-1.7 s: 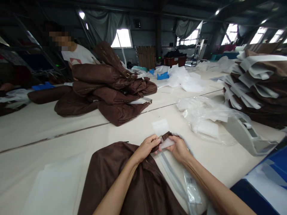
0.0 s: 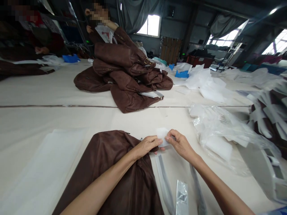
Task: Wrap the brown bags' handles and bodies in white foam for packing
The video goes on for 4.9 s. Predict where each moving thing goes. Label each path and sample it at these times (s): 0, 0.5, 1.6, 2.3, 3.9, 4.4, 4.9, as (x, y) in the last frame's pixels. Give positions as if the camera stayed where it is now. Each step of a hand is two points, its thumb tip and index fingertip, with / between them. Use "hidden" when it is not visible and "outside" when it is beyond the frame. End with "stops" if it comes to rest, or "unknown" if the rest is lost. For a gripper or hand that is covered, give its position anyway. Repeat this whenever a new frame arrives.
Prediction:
brown handbag: (114, 178) (116, 175) (117, 173) (121, 158) (144, 154) (117, 177) (116, 173)
small white foam sheet: (163, 137) (165, 136) (165, 144) (166, 146) (166, 143) (167, 147) (166, 147)
piece of clear tape: hidden hidden hidden hidden outside (180, 154) (164, 149)
left hand: (164, 140)/(165, 145) (165, 142)/(166, 146) (163, 139)/(162, 144) (166, 146)/(159, 148) (168, 141)/(159, 147) (165, 148)/(161, 148) (164, 147)/(160, 148)
right hand: (167, 138)/(169, 141) (168, 144)/(163, 140) (170, 144)/(164, 146) (179, 148)/(174, 138) outside (182, 157)/(181, 163) (167, 149)/(166, 158)

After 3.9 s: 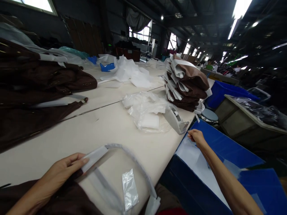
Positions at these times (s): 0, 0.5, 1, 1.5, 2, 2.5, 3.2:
brown handbag: (49, 202) outside outside outside outside outside outside
small white foam sheet: (93, 158) (93, 162) (90, 163) (90, 161) (86, 163) (90, 166) (92, 163)
piece of clear tape: (188, 133) (103, 161) (90, 166) (87, 166) (82, 170) hidden hidden
left hand: (92, 155)/(88, 167) (87, 166)/(86, 168) (85, 166)/(83, 170) (84, 166)/(87, 166) (83, 162)/(84, 166) (84, 166)/(88, 166) (90, 163)/(92, 166)
right hand: (187, 132)/(191, 135) (104, 162)/(109, 168) (92, 166)/(97, 173) (90, 165)/(95, 171) (87, 168)/(88, 171) (85, 170)/(88, 175) (89, 162)/(91, 166)

